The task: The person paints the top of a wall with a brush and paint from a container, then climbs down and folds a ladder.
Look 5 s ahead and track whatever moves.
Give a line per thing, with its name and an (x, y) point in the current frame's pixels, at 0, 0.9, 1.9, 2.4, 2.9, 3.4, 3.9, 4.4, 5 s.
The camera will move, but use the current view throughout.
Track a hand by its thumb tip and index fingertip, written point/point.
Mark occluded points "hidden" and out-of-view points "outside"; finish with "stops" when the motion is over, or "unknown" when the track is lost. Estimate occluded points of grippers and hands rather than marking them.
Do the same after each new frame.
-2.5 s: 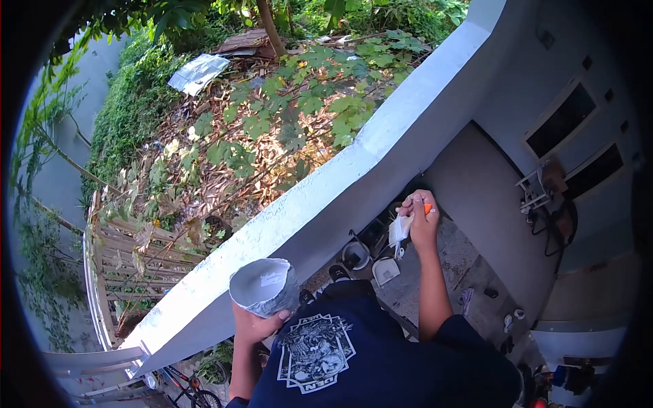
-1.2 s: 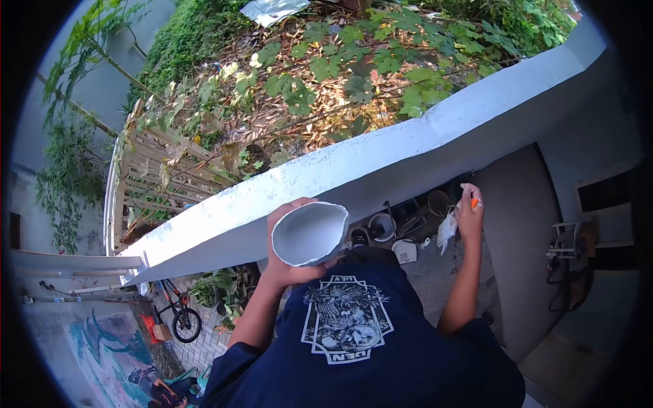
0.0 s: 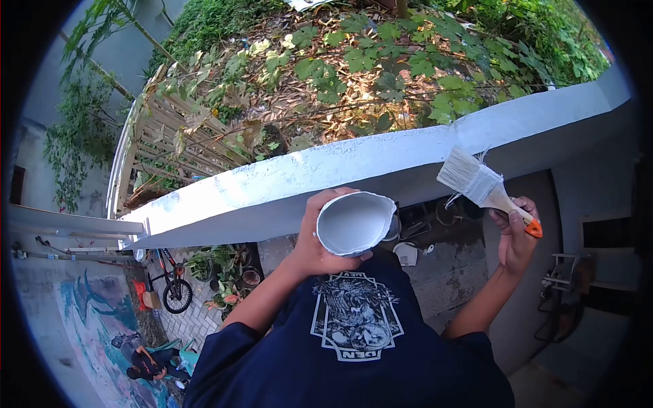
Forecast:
paint-coated plastic cup: (355, 223) (365, 234) (369, 228) (372, 221) (367, 218) (357, 210) (361, 215) (380, 206) (397, 191)
paintbrush with orange-tipped handle: (488, 191) (379, 236) (392, 218) (437, 206) (424, 206) (378, 224) (396, 246) (447, 213) (566, 94)
left hand: (366, 256)/(344, 196) (367, 271)/(362, 200) (369, 264)/(360, 194) (370, 260)/(363, 189) (367, 257)/(357, 182) (367, 260)/(352, 172) (369, 266)/(354, 170) (385, 251)/(367, 165) (404, 235)/(385, 160)
right hand: (513, 211)/(516, 200) (393, 261)/(390, 240) (395, 244)/(397, 217) (450, 252)/(464, 191) (457, 253)/(468, 188) (383, 250)/(390, 229) (405, 282)/(417, 267) (453, 246)/(482, 220) (596, 89)/(589, 83)

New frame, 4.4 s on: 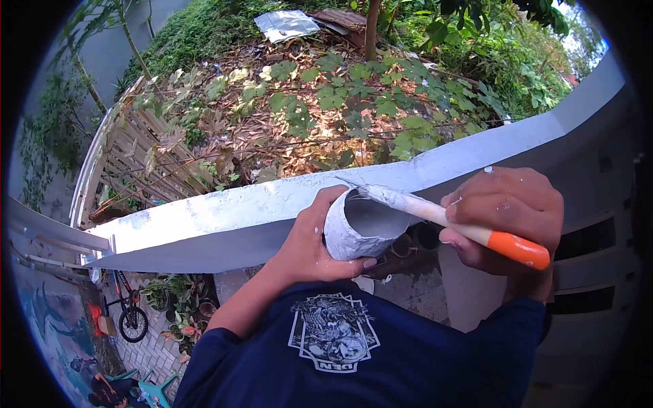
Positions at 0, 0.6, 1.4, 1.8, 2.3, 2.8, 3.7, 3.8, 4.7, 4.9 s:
paint-coated plastic cup: (364, 224) (374, 214) (335, 225) (324, 230) (321, 231) (322, 231) (311, 221) (314, 221) (305, 226) (306, 224)
paintbrush with orange-tipped handle: (434, 212) (515, 130) (557, 127) (568, 129) (568, 128) (565, 126) (522, 130) (520, 132) (522, 141) (541, 138)
left hand: (369, 262)/(354, 190) (382, 250)/(364, 188) (350, 253)/(325, 212) (343, 256)/(331, 233) (339, 255)/(326, 233) (338, 255)/(327, 229) (327, 246)/(317, 228) (329, 247)/(320, 228) (320, 248)/(309, 230) (321, 246)/(312, 232)
right hand: (439, 235)/(457, 213) (542, 122)/(537, 118) (557, 123)/(560, 125) (569, 126)/(571, 125) (569, 125)/(571, 123) (566, 125)/(567, 122) (524, 126)/(524, 128) (527, 123)/(526, 126) (529, 137)/(529, 141) (544, 132)/(545, 135)

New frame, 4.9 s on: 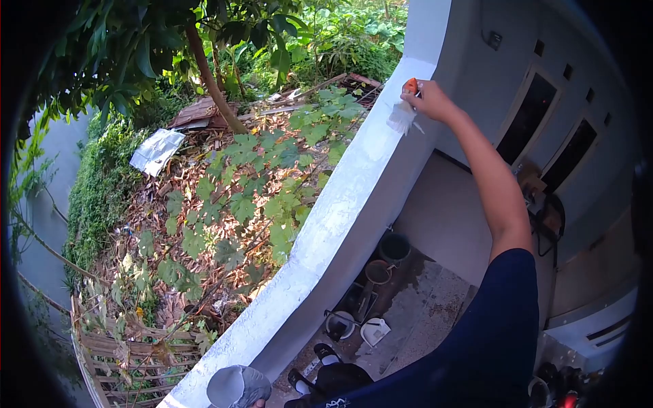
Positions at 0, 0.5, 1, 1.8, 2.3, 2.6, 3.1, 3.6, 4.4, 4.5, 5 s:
paintbrush with orange-tipped handle: (405, 107) (389, 129) (372, 122) (371, 118) (379, 90) (397, 71) (404, 65) (404, 47) (394, 49) (397, 64) (393, 68)
right hand: (403, 97)/(408, 97) (386, 125)/(394, 125) (370, 116)/(377, 114) (366, 106)/(376, 108) (380, 88)/(383, 86) (397, 71)/(397, 67) (405, 64)/(401, 59) (399, 48)/(401, 42) (388, 51)/(398, 51) (387, 55)/(399, 54) (387, 64)/(392, 62)

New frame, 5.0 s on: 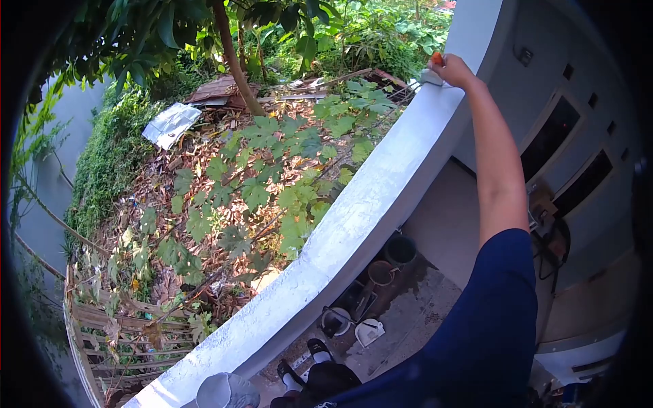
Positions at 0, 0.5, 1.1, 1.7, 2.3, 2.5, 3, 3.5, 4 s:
paint-coated plastic cup: hidden hidden (220, 387) (214, 396) outside outside outside (188, 396) (180, 394)
paintbrush with orange-tipped handle: (434, 69) (408, 94) (429, 88) (329, 267) (315, 271) (320, 243) (302, 242) (313, 285) (279, 342)
right hand: (429, 65)/(433, 64) (400, 86)/(413, 88) (432, 92)/(431, 90) (331, 266)/(333, 261) (319, 270)/(321, 265) (319, 229)/(326, 225) (306, 241)/(307, 234) (345, 290)/(334, 283) (304, 345)/(297, 336)

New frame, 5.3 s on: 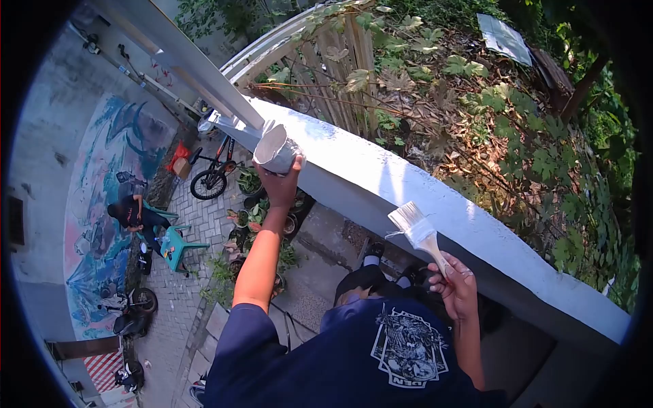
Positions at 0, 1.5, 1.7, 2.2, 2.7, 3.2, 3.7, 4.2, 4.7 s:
paint-coated plastic cup: (276, 150) (280, 129) stops
paintbrush with orange-tipped handle: (423, 237) (405, 233) (404, 226) (403, 226) (403, 223) (370, 182) (338, 146) stops
left hand: (300, 158)/(270, 147) (301, 138)/(269, 127) (302, 140)/(267, 126) (291, 147)/(264, 131) (295, 148)/(269, 129) (333, 213)/(337, 216) (316, 178)/(322, 180) (314, 173)/(319, 178) (302, 176)/(299, 193)
right hand: (450, 265)/(442, 253) (412, 266)/(411, 249) (406, 260)/(407, 242) (405, 257)/(407, 240) (397, 256)/(402, 235) (347, 209)/(353, 195) (363, 237)/(363, 227) (440, 317)/(442, 316) (415, 359)/(415, 361)

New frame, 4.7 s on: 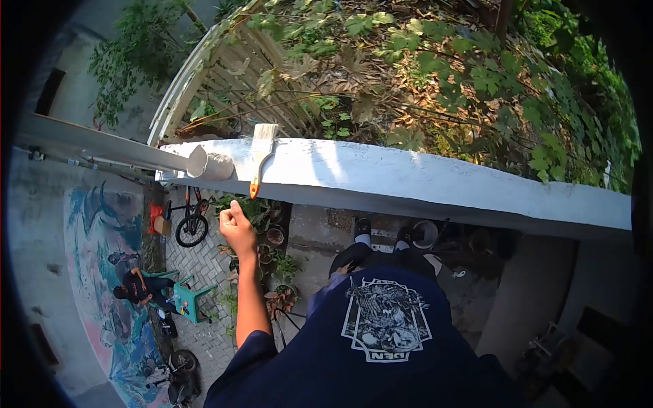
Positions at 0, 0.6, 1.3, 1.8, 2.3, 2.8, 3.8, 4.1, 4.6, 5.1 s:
left hand: (236, 201)/(241, 216) (376, 242)/(371, 236) (411, 221)/(403, 205) (429, 210)/(417, 207) (447, 212)/(436, 213) (446, 208)/(439, 211) (452, 211)/(444, 212) (454, 240)/(450, 238) (423, 318)/(425, 319) (417, 319)/(421, 317)
right hand: (435, 318)/(437, 320) (415, 332)/(419, 338) (424, 325)/(423, 336) (423, 327)/(427, 334) (426, 330)/(430, 335) (427, 331)/(432, 337) stops

